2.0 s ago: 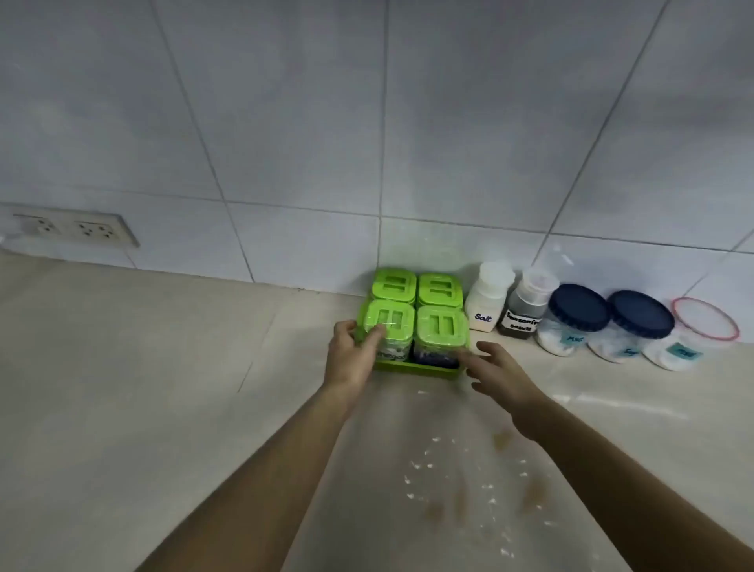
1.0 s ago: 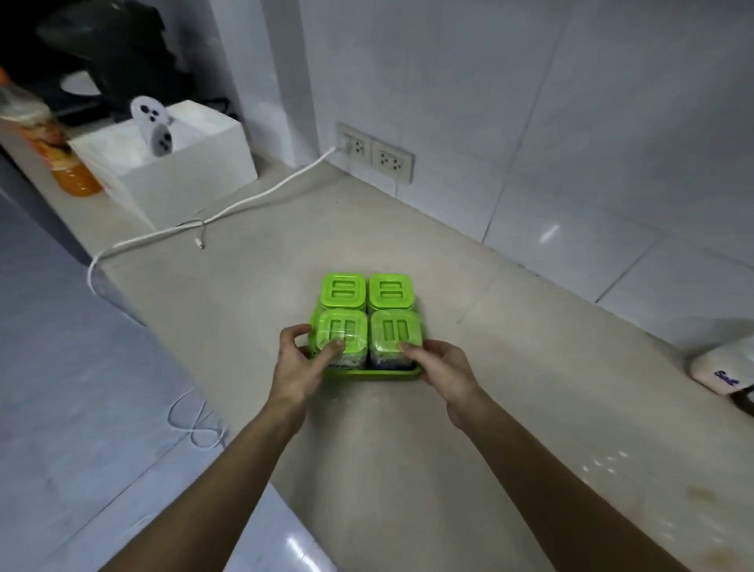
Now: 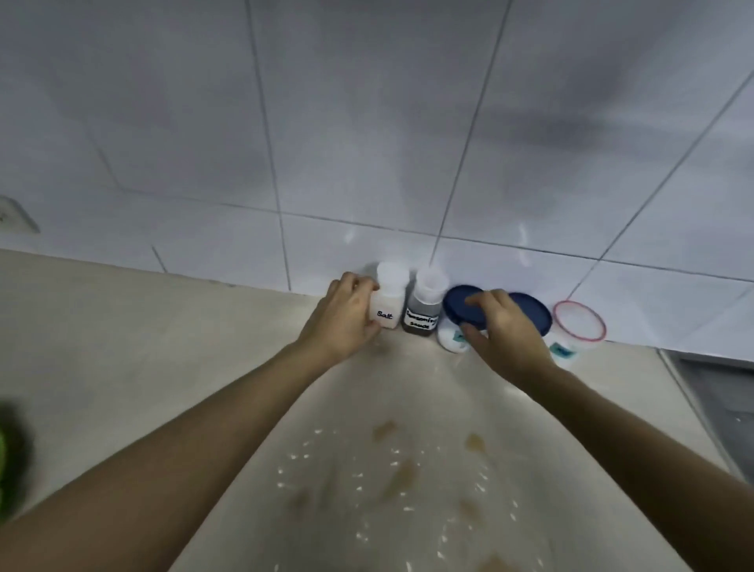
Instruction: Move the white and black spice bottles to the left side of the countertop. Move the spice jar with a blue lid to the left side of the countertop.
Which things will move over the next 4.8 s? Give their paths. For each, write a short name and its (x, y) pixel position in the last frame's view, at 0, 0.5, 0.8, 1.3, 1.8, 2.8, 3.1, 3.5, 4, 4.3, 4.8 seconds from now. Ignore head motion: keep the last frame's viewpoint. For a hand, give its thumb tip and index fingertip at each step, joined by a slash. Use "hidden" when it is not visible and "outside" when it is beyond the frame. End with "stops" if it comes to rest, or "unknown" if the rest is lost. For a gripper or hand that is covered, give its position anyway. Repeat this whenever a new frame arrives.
white salt bottle: (389, 296) (401, 298) (346, 316) (85, 376) (20, 383) hidden hidden outside stops
black pepper bottle: (425, 302) (423, 301) (389, 310) (148, 344) (81, 368) hidden hidden (59, 362) stops
blue-lidded spice jar: (461, 317) (461, 317) (461, 317) (461, 317) (461, 318) (462, 318) (447, 324) (278, 392) (121, 429) (129, 424) (89, 417)
blue-lidded spice jar: (527, 321) (527, 321) (527, 321) hidden hidden (509, 324) (500, 325) (352, 380) (142, 410) (136, 406) (134, 403)
left hand: (374, 320)/(373, 285) (403, 291)/(408, 263) (348, 305)/(344, 279) (66, 367)/(63, 327) (12, 362)/outside (494, 325)/(477, 282) (478, 328)/(468, 293) (285, 417)/(265, 362) (54, 472)/(38, 418) (52, 461)/(32, 410) (156, 542)/(162, 501)
right hand: (466, 329)/(471, 305) (421, 296)/(435, 267) (377, 300)/(389, 270) (107, 343)/(125, 299) (43, 374)/(82, 312) (507, 335)/(530, 296) (493, 339)/(510, 299) (332, 418)/(343, 352) (97, 453)/(125, 381) (92, 445)/(114, 379) (264, 438)/(292, 395)

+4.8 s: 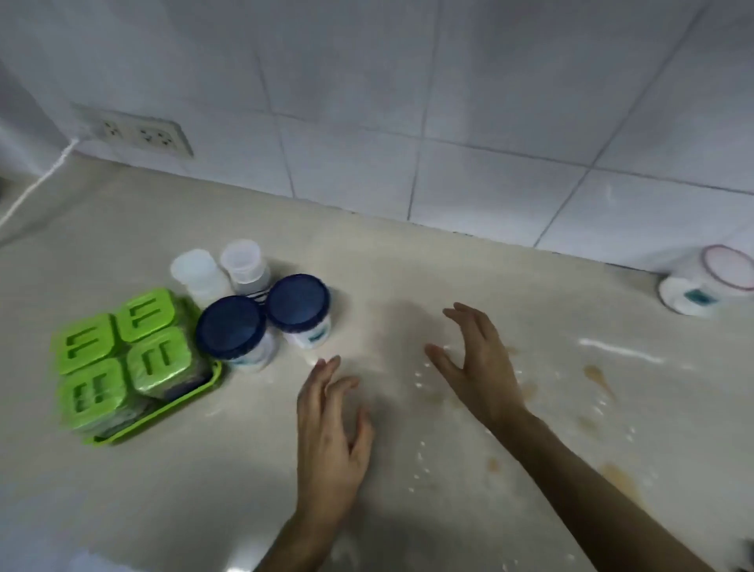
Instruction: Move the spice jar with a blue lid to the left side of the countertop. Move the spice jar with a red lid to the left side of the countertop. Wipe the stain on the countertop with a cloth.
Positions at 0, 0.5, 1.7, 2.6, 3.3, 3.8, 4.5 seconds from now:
red-lidded clear spice jar: (709, 281) (709, 281) (383, 355) (277, 372) stops
left hand: (362, 409)/(359, 382) (627, 357)/(612, 338) (327, 438)/(323, 421) (438, 548)/(445, 523) outside outside/(466, 565) (372, 504)/(360, 474)
right hand: (427, 347)/(445, 315) (715, 319)/outside (367, 404)/(382, 334) (475, 533)/(502, 475) outside outside/(544, 547) outside/(526, 539)

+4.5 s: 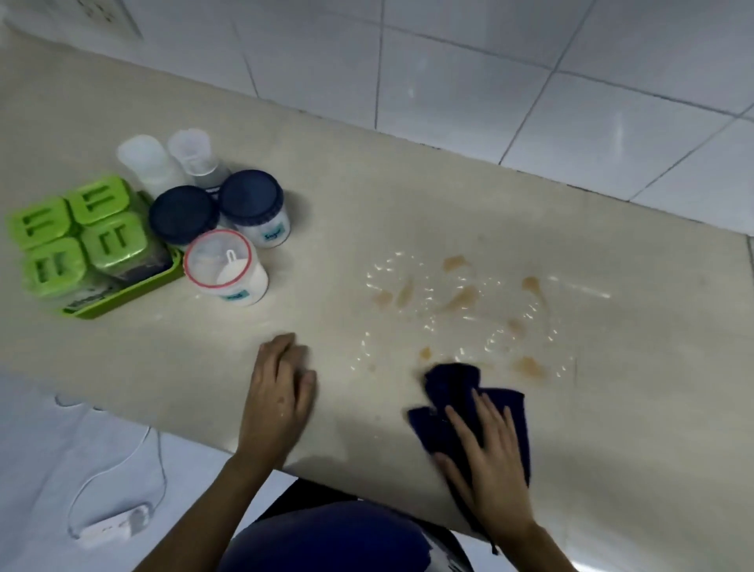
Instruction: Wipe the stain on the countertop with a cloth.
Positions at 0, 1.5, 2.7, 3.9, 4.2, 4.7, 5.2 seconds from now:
dark blue cloth: (470, 430) (347, 343) (629, 450) (530, 254) (491, 303) (457, 231) (486, 323)
left hand: (305, 375)/(297, 354) (288, 374)/(288, 354) (394, 373)/(384, 351) (395, 372)/(387, 347) stops
right hand: (423, 444)/(434, 402) (344, 378)/(339, 337) (573, 441)/(591, 413) (507, 262)/(526, 241) (483, 339)/(481, 308) (436, 237)/(449, 216) (492, 340)/(483, 306)

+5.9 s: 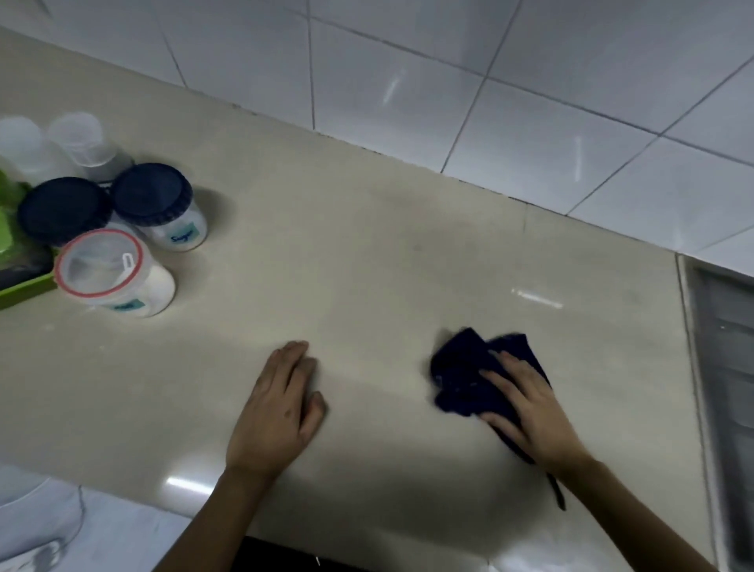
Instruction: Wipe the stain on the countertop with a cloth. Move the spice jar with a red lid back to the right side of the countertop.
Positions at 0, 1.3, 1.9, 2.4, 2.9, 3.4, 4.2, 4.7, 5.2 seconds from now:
red-lidded clear spice jar: (114, 272) (114, 272) (114, 272) (114, 272) (114, 272) (114, 272) (114, 272) (142, 269) (244, 275)
dark blue cloth: (488, 380) (465, 338) (409, 250) (375, 329) (406, 380) (563, 486) (601, 467) stops
left hand: (314, 394)/(310, 365) (316, 394)/(312, 364) (316, 392)/(313, 363) (314, 394)/(310, 364) (311, 395)/(307, 369) (400, 447)/(402, 412) (182, 386)/(177, 367) (149, 370)/(137, 346) (197, 377)/(193, 351)
right hand: (479, 409)/(479, 367) (454, 352)/(469, 322) (395, 264)/(408, 237) (366, 350)/(367, 314) (389, 409)/(407, 375) (550, 504)/(581, 482) (291, 425)/(282, 397) (97, 318)/(133, 242) (191, 301)/(231, 244)

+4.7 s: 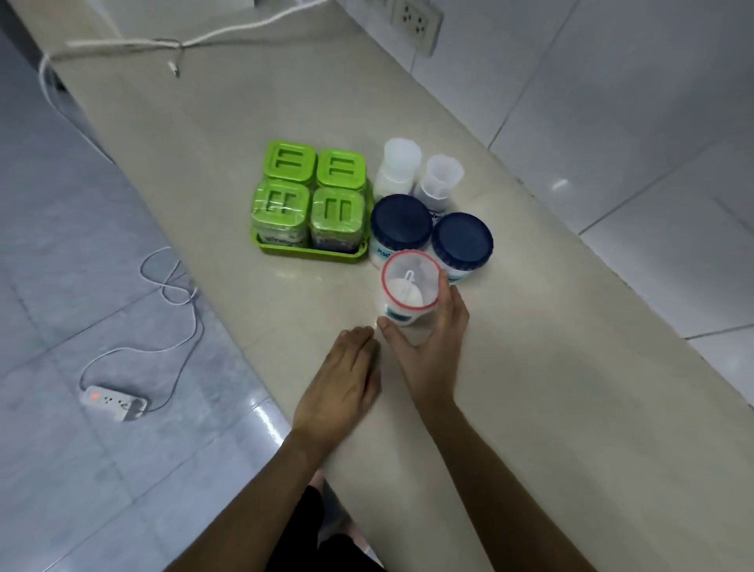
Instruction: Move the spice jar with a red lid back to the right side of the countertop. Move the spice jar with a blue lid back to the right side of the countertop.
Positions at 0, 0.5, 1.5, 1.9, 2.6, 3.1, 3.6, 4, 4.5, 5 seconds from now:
blue-lidded spice jar: (399, 229) (399, 229) (399, 229) (399, 229) (399, 229) (409, 236) (660, 385) (742, 429) (744, 425) outside
blue-lidded spice jar: (459, 246) (459, 246) (459, 246) (459, 246) (459, 246) (452, 250) (716, 414) outside outside outside
red-lidded clear spice jar: (410, 287) (481, 338) outside outside outside stops
left hand: (376, 371)/(373, 343) (412, 404)/(415, 378) (595, 503)/(591, 464) (593, 499)/(593, 466) (434, 328)/(441, 311) (422, 254)/(404, 210) (691, 426)/(681, 364) outside (711, 439)/outside outside
right hand: (383, 318)/(440, 276) (465, 354)/(520, 326) outside outside (512, 371)/(517, 353) (439, 265)/(472, 210) (727, 415)/outside outside outside outside

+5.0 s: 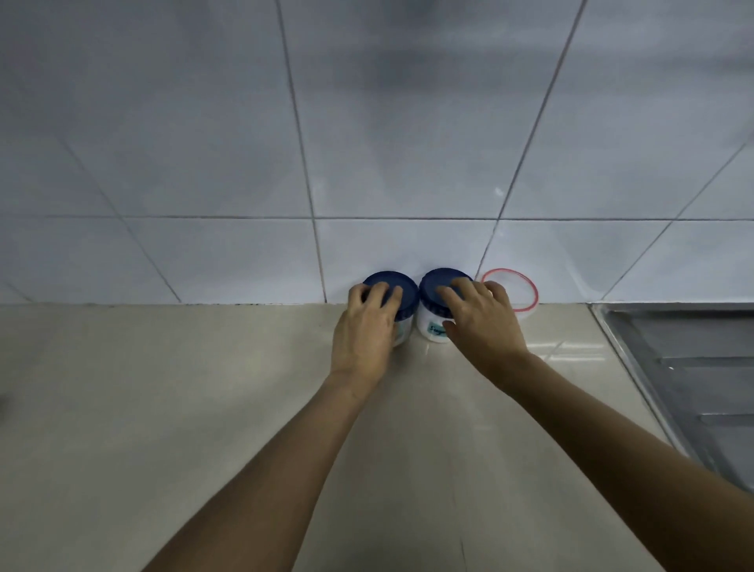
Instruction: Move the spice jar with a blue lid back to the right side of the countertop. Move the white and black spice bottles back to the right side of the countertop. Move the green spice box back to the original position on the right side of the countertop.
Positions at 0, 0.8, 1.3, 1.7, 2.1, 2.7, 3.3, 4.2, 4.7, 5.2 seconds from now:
green spice box tray: outside outside outside outside outside outside outside outside (114, 394) (223, 329)
white salt bottle: outside outside outside outside (205, 368) (301, 301) (292, 298) stops
black pepper bottle: outside outside outside (48, 409) (305, 311) (337, 299) stops
left hand: (392, 325)/(395, 279) outside outside outside (198, 368)/(200, 321) (306, 292)/(297, 257) (148, 466)/(142, 409) outside outside (152, 339)/(135, 340)
right hand: (454, 325)/(448, 293) (107, 488)/(96, 452) outside (18, 403)/(26, 358) (287, 309)/(290, 272) (333, 291)/(328, 253) (213, 473)/(208, 450) outside (117, 410)/(119, 408) (221, 330)/(241, 352)

